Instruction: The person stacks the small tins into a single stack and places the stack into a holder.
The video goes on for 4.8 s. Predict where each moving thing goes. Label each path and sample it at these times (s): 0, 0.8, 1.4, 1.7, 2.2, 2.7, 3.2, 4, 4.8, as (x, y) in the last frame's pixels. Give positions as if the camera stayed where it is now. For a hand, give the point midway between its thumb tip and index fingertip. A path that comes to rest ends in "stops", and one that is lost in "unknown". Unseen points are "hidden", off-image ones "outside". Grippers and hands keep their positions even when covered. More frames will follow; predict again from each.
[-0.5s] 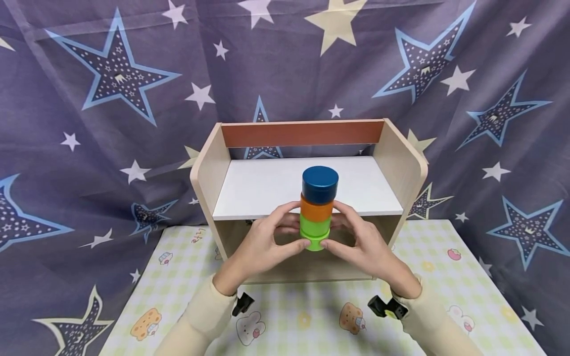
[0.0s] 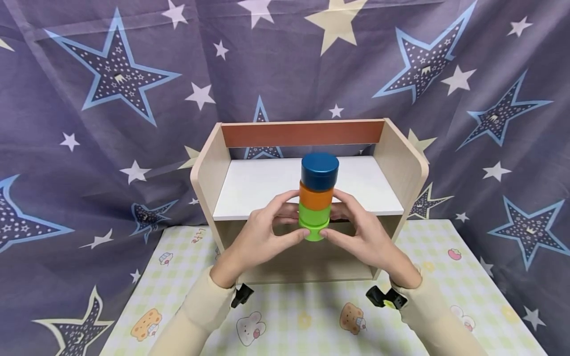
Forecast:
stack of blue, orange and green tins: (316, 196) (315, 183) (314, 177) (314, 174) (312, 170) (310, 162) (309, 157) stops
left hand: (297, 213) (297, 199) (297, 195) (296, 192) (293, 189) (292, 187) (294, 187) (289, 201) (274, 261)
right hand: (317, 212) (316, 199) (314, 193) (315, 190) (319, 188) (317, 187) (313, 188) (328, 201) (347, 246)

